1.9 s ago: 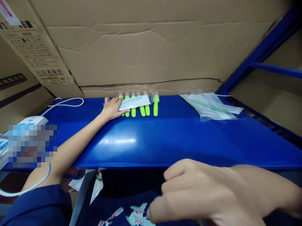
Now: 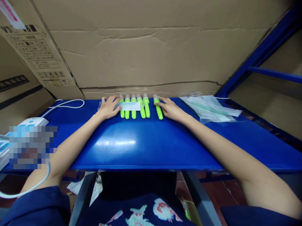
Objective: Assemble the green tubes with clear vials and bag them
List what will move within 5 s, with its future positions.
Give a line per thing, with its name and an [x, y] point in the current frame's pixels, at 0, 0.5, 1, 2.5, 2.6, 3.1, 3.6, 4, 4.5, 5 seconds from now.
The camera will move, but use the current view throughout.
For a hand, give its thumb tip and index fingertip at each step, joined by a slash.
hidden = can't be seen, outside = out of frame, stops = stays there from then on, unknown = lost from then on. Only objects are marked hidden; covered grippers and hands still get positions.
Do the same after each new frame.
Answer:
green tube with clear cap: [158, 107] [154, 109] [157, 111] [150, 107] [150, 107] [144, 113] [145, 114] [147, 111] [145, 111] [137, 111]
clear and white plastic bag: [126, 107] [114, 109] [113, 110] [112, 108] [112, 108] [118, 112] [117, 113] [117, 114] [119, 113] [118, 111]
left hand: [121, 106]/[123, 98] [128, 109]/[129, 108] [129, 111]/[130, 103] [131, 110]/[131, 108] [132, 110]/[133, 108] [138, 120]/[138, 110] [136, 117]/[136, 109] [135, 116]/[135, 106] [137, 114]/[139, 107] [133, 114]/[134, 108]
right hand: [161, 108]/[154, 105] [161, 107]/[154, 101] [163, 110]/[159, 105] [157, 110]/[155, 102] [155, 111]/[154, 103] [149, 117]/[147, 107] [153, 117]/[146, 109] [154, 115]/[150, 109] [150, 114]/[147, 108] [154, 113]/[153, 108]

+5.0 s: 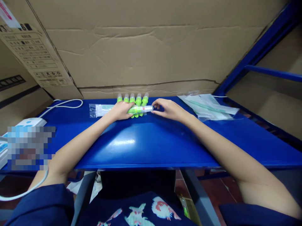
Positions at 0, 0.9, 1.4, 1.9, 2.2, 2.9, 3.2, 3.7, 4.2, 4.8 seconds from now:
green tube with clear cap: [135, 110] [129, 111] [121, 114] [121, 114] [122, 115] [124, 116] stops
clear and white plastic bag: [117, 110] [121, 112] [120, 112] [121, 114] [122, 115] [123, 116] stops
left hand: [132, 114]/[133, 108] [135, 115]/[135, 109] [137, 117]/[137, 112] [138, 115]/[138, 106] [141, 118]/[141, 104] [142, 115]/[138, 113] stops
right hand: [152, 112]/[152, 107] [147, 113]/[149, 110] [145, 122]/[141, 115] [150, 108]/[152, 101] [148, 111]/[151, 116] [144, 117]/[148, 120] [144, 119]/[144, 118] [142, 121]/[140, 115] [142, 121]/[141, 117] [140, 121]/[142, 119]

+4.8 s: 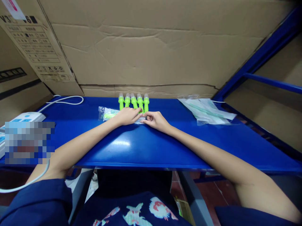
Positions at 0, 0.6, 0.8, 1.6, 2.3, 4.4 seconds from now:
green tube with clear cap: [124, 117] [125, 116] [126, 116] [167, 91] [173, 96] [158, 103]
clear and white plastic bag: [123, 116] [123, 116] [124, 116] [169, 91] [173, 96] [159, 104]
left hand: [141, 115]/[139, 113] [141, 112]/[139, 108] [142, 111]/[141, 108] [140, 113]/[144, 109] [138, 111]/[138, 110] [138, 115]/[139, 113]
right hand: [141, 121]/[142, 119] [144, 112]/[146, 111] [143, 114]/[145, 111] [188, 81]/[188, 86] [189, 91]/[189, 93] unknown

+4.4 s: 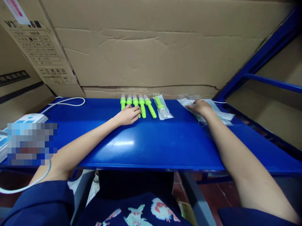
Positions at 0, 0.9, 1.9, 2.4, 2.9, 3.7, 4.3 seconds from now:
clear and white plastic bag: hidden [172, 106] [151, 121] [151, 130] [151, 132] [149, 128] [132, 94]
left hand: [139, 116]/[140, 114] [139, 116]/[140, 114] [140, 115]/[139, 115] [142, 116]/[140, 115] [142, 117]/[140, 115] [147, 124]/[146, 122] [133, 99]/[130, 104]

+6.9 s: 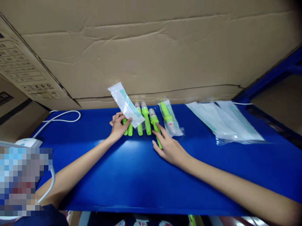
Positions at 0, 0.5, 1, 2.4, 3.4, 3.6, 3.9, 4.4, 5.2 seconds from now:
clear and white plastic bag: [126, 105] [125, 107] [123, 104] [112, 125] [111, 129] [112, 130] [119, 131] [119, 128] [112, 121]
green tube with clear cap: [156, 127] [154, 128] [155, 127] [147, 142] [155, 122] [154, 124] [149, 130] [149, 130] [143, 121]
left hand: [131, 119]/[130, 121] [130, 120]/[129, 122] [130, 119]/[129, 121] [128, 129]/[127, 119] [130, 133]/[128, 119] [132, 134]/[130, 120] [138, 139]/[137, 122] [132, 131]/[138, 119] [125, 123]/[132, 116]
right hand: [154, 141]/[152, 131] [150, 143]/[148, 132] [149, 142]/[149, 133] [153, 145]/[148, 134] [161, 127]/[161, 118] [160, 129]/[160, 119] [154, 134]/[155, 124] [153, 135]/[155, 126] [157, 130]/[158, 121]

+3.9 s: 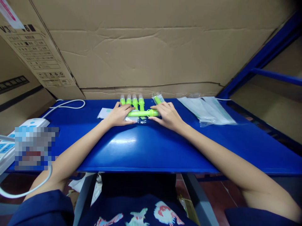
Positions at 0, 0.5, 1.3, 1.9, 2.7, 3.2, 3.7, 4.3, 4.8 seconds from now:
clear and white plastic bag: [120, 116] [120, 113] [114, 106] [123, 115] [124, 112] [125, 113] [126, 117] [124, 114] [125, 116]
green tube with clear cap: [145, 114] [145, 113] [141, 107] [133, 115] [131, 112] [130, 114] [128, 116] [126, 113] [125, 115]
left hand: [136, 122]/[135, 109] [131, 115]/[136, 106] [125, 108]/[131, 103] [133, 116]/[139, 110] [132, 114]/[134, 108] [136, 118]/[136, 110] [140, 120]/[140, 112] [136, 115]/[136, 107] [139, 118]/[139, 111]
right hand: [150, 117]/[151, 109] [148, 117]/[150, 110] [152, 114]/[153, 107] [148, 119]/[148, 114] [151, 114]/[150, 110] [149, 117]/[149, 115] [147, 118]/[149, 118] [149, 119]/[144, 109] [145, 123]/[142, 113]

